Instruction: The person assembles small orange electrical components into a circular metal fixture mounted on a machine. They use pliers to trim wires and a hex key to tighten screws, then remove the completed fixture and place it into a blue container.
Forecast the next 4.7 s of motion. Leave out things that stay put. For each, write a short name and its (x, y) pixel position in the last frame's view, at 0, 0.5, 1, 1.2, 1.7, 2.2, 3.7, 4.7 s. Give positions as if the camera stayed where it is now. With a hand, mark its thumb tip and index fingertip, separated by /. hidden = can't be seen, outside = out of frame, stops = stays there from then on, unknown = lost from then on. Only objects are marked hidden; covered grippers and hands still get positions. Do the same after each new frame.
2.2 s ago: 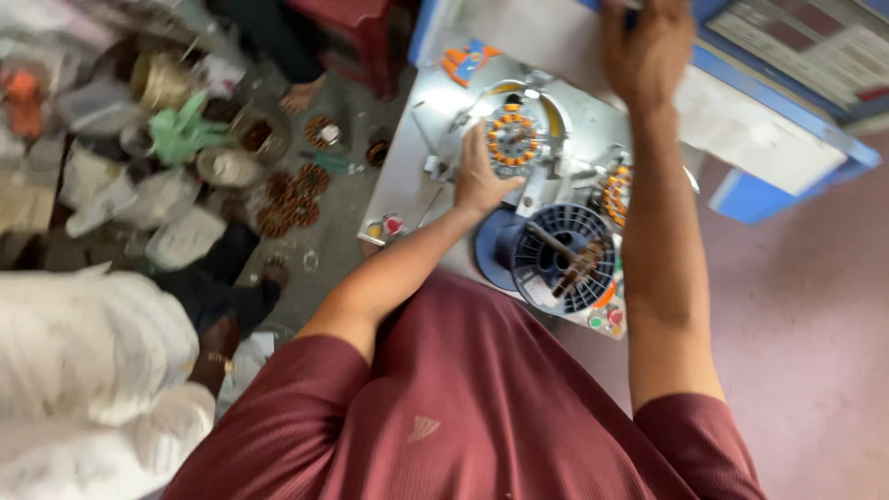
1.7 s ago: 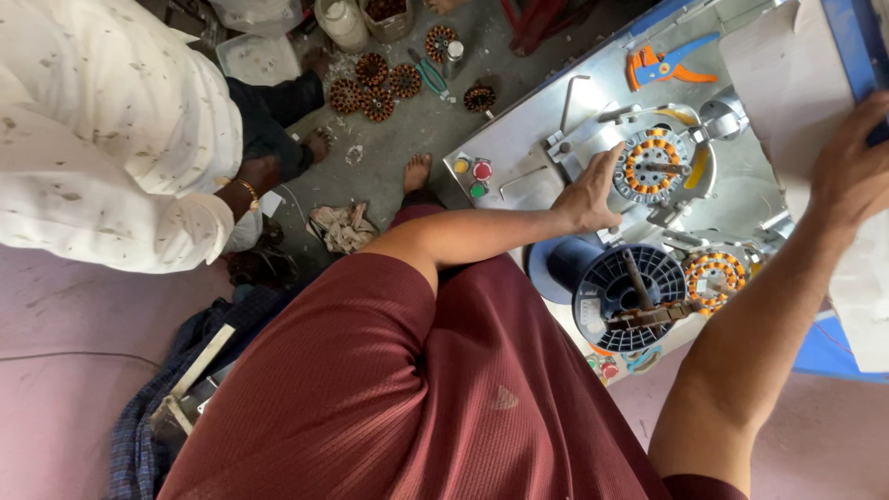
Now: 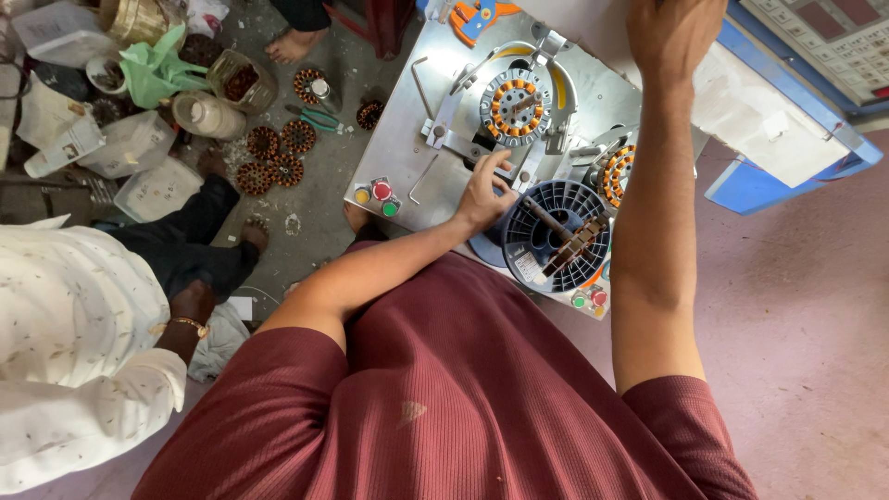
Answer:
teal-handled cutting pliers: (317, 118) (317, 118) (317, 118) (317, 118) (317, 118) (218, 72) (514, 233) (526, 206)
left hand: (513, 190)/(508, 151) (502, 140)/(502, 135) (301, 183)/(293, 180) (344, 177)/(336, 169) (342, 130)/(333, 124) (330, 152)/(327, 157) (528, 175)/(523, 194) (535, 176)/(522, 194)

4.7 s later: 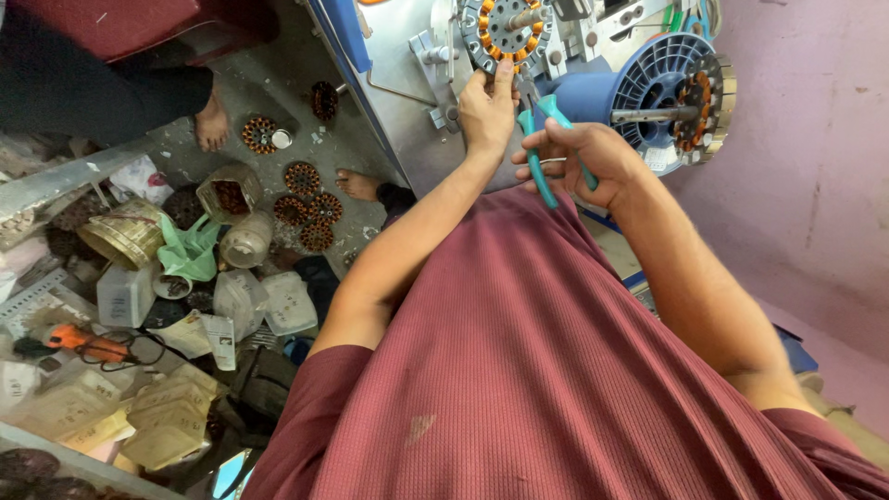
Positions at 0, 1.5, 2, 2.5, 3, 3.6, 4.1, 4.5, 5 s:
teal-handled cutting pliers: (542, 125) (548, 137) (551, 143) (562, 127) (551, 129) (569, 127) stops
left hand: (506, 62)/(508, 81) (512, 73)/(509, 95) (508, 73)/(505, 95) (511, 67)/(510, 89) (517, 70)/(515, 86) stops
right hand: (547, 120)/(528, 146) (498, 175)/(517, 180) (523, 147)/(518, 163) (543, 121)/(540, 161) (507, 156)/(525, 169) (549, 133)/(541, 162) (521, 144)/(541, 170) (536, 149)/(533, 166) (544, 139)/(539, 172)

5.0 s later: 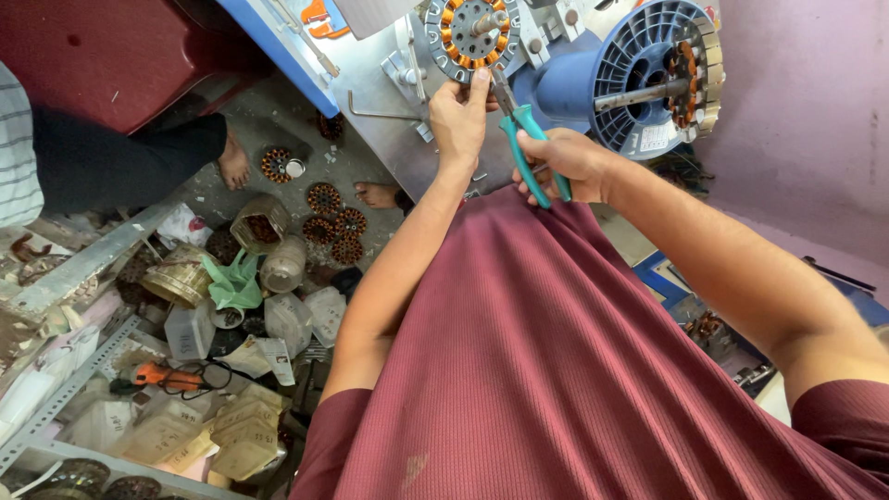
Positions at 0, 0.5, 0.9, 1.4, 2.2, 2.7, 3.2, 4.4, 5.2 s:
teal-handled cutting pliers: (521, 128) (522, 124) (514, 128) (521, 128) (525, 129) (529, 125) (527, 129) (568, 162) (558, 149)
left hand: (483, 69)/(488, 84) (484, 67)/(488, 84) (476, 69)/(483, 80) (475, 71)/(482, 80) (479, 72)/(486, 81) (480, 70)/(488, 79) (481, 75)/(488, 82) (465, 76)/(464, 68) (467, 71)/(469, 68)
right hand: (519, 132)/(519, 166) (499, 140)/(519, 167) (512, 148)/(513, 160) (520, 141)/(516, 168) (520, 141)/(518, 159) (503, 155)/(532, 164) (517, 137)/(525, 170) (579, 182)/(578, 177) (549, 156)/(547, 185)

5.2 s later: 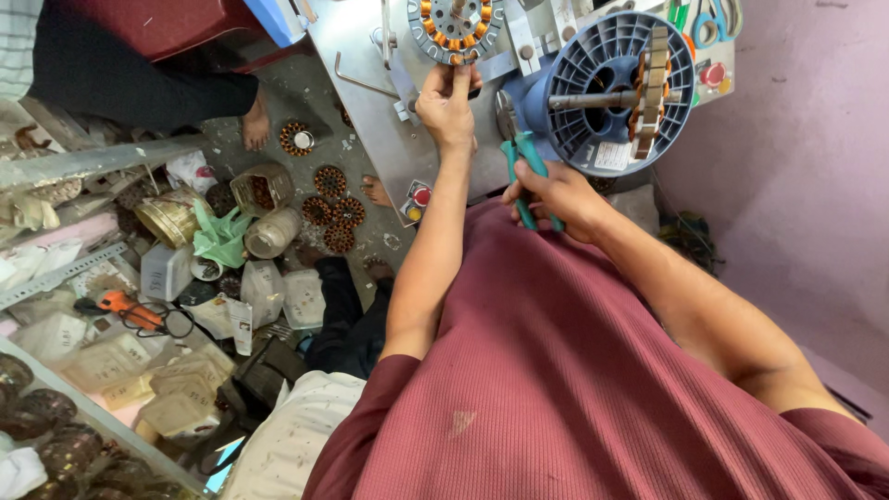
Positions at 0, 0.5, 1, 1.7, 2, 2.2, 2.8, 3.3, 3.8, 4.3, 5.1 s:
teal-handled cutting pliers: (520, 153) (481, 119) (480, 105) (485, 110) (484, 112) (484, 112) (494, 170) (480, 153) (461, 164) stops
small orange copper wire coil: (460, 60) (465, 58) (467, 57) (471, 58) (469, 58) (467, 61) (455, 102) (420, 212) (403, 213) (373, 220) (368, 212)
left hand: (460, 62)/(465, 62) (463, 63)/(465, 57) (466, 61)/(466, 56) (469, 61)/(471, 61) (468, 63)/(469, 61) (467, 64)/(470, 67) (455, 98)/(455, 97) (414, 208)/(414, 199) (394, 212)/(397, 199) (363, 216)/(365, 205) (358, 210)/(362, 198)
right hand: (518, 164)/(513, 196) (479, 121)/(472, 160) (484, 103)/(474, 146) (482, 114)/(479, 150) (479, 121)/(481, 153) (480, 122)/(485, 148) (498, 186)/(507, 182) (510, 176)/(507, 162) (473, 70)/(493, 58) (455, 48)/(467, 54) (475, 86)/(489, 86)

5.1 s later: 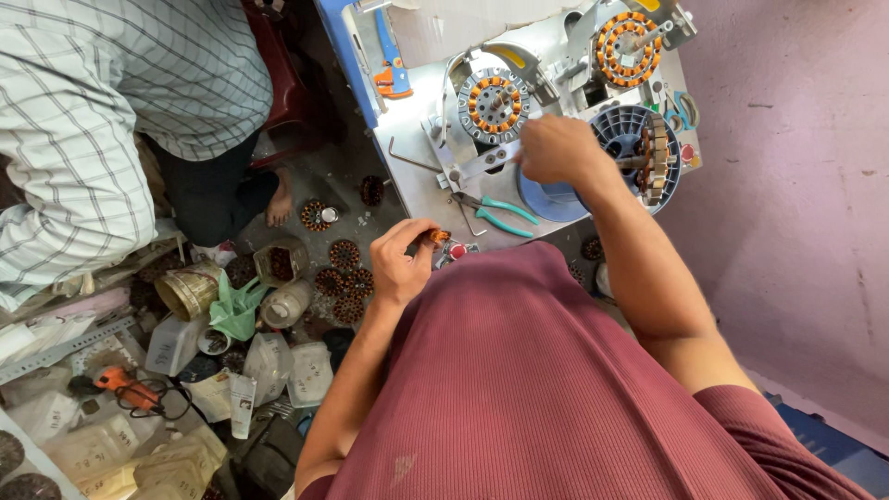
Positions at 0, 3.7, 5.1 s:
right hand: (520, 141)/(529, 142) outside outside

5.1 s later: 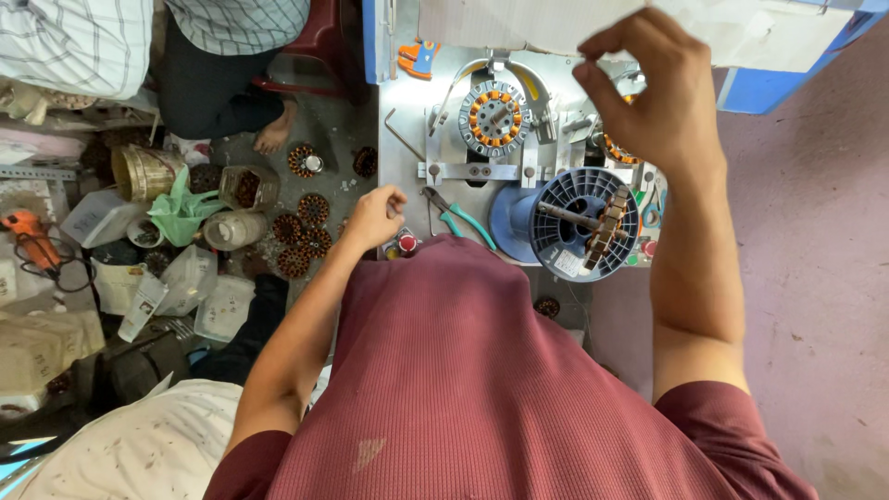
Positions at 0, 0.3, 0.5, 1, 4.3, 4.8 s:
left hand: (403, 214)/(406, 199) (468, 125)/(459, 88) (489, 65)/(492, 77) (439, 185)/(446, 182) (503, 230)/(498, 225) (504, 231)/(490, 234)

